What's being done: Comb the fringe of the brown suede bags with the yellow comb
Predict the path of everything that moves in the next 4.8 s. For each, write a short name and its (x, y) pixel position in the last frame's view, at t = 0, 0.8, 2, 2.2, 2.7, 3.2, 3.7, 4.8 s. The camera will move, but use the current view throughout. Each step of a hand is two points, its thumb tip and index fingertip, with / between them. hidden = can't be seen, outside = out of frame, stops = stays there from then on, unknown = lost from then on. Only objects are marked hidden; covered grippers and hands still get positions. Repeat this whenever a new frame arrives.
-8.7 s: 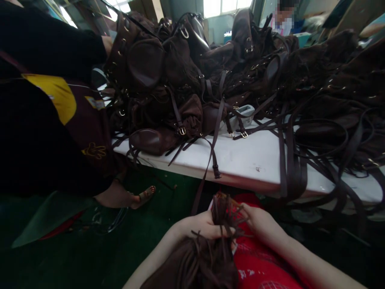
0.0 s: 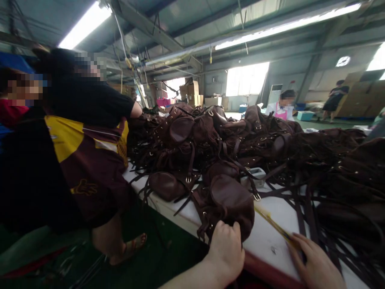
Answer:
brown suede fringed bag: (227, 205) (262, 269) outside outside outside outside outside outside
yellow wide-tooth comb: (277, 226) hidden (272, 220) (272, 220) (272, 220) (272, 220) (254, 216) (228, 261)
left hand: (240, 245)/(236, 226) (218, 257)/(213, 241) (188, 282)/(192, 286) outside unknown
right hand: (292, 250)/(291, 241) outside outside/(195, 287) outside unknown

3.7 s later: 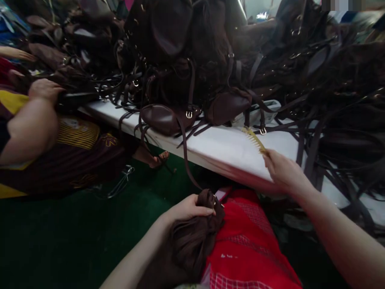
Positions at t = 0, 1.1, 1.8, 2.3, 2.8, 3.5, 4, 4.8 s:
brown suede fringed bag: (189, 245) (193, 250) (195, 255) (200, 242) (209, 216) (184, 241) (189, 245) (198, 244)
yellow wide-tooth comb: (259, 144) (227, 177) (218, 198) (215, 206) (239, 172) (198, 192) (208, 211) (215, 178)
left hand: (215, 212)/(216, 212) (221, 218)/(222, 229) (220, 219)/(219, 231) (216, 221)/(221, 216) (213, 197)/(211, 207) (186, 186)/(187, 193) (197, 181)/(194, 195) (237, 225)/(235, 229)
right hand: (262, 159)/(260, 157) (238, 185)/(234, 182) (236, 205)/(233, 206) (229, 216)/(227, 218) (248, 184)/(244, 187) (204, 218)/(199, 203) (227, 235)/(224, 227) (223, 201)/(223, 196)

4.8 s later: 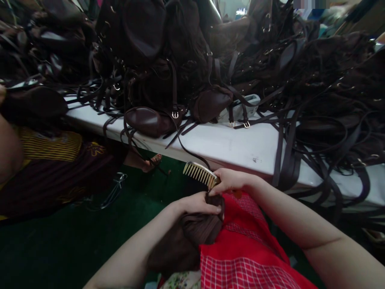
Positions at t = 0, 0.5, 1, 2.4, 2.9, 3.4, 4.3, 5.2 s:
brown suede fringed bag: (189, 237) (183, 239) (190, 254) hidden (187, 253) (189, 246) (191, 237) (195, 230)
yellow wide-tooth comb: (203, 174) (199, 197) (199, 167) hidden (221, 171) (208, 196) (233, 166) (213, 190)
left hand: (224, 213)/(224, 219) (209, 215)/(214, 215) (224, 232)/(218, 232) unknown
right hand: (211, 194)/(212, 190) (213, 202)/(212, 201) (207, 174)/(210, 175) unknown

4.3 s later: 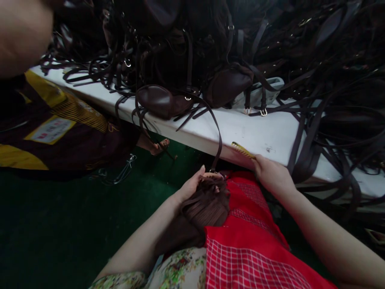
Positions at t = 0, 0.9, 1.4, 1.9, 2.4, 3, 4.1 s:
yellow wide-tooth comb: (245, 153) (221, 174) (217, 170) (230, 177) (219, 178) (230, 162) (195, 189)
left hand: (202, 164)/(221, 176) (201, 167)/(213, 172) (226, 187)/(223, 200) (210, 171)/(215, 186) (195, 162)/(214, 168) (227, 207)/(227, 211) (167, 170)/(186, 164)
right hand: (254, 163)/(253, 162) (245, 187)/(233, 175) (229, 179)/(225, 175) (239, 191)/(230, 186) (237, 186)/(226, 176) (237, 171)/(236, 172) (210, 198)/(191, 187)

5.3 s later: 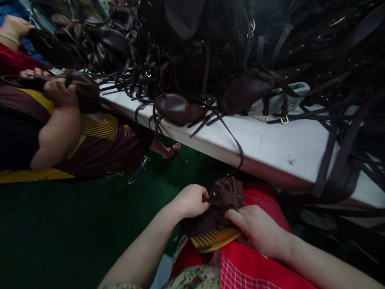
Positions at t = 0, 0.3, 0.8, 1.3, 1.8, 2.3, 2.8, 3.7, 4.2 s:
brown suede fringed bag: (215, 209) (220, 220) (223, 212) (234, 188) (233, 230) (241, 233) (239, 233) (237, 230) (234, 233)
yellow wide-tooth comb: (217, 238) (223, 211) (228, 230) (240, 183) (242, 206) (264, 177) (242, 208) (263, 184) (239, 204)
left hand: (210, 204)/(207, 206) (232, 212)/(230, 213) (231, 160)/(252, 188) (273, 207)/(270, 201) (256, 223)/(260, 214) (257, 230)/(258, 227) (255, 218)/(259, 215) (242, 213)/(246, 212) (244, 212)/(252, 208)
right hand: (233, 232)/(232, 227) (238, 223)/(220, 198) (239, 250)/(228, 234) (247, 207)/(240, 200) (262, 211)/(258, 212) (274, 188)/(273, 190) (263, 222)/(254, 216) (275, 196)/(273, 197) (256, 216)/(253, 216)

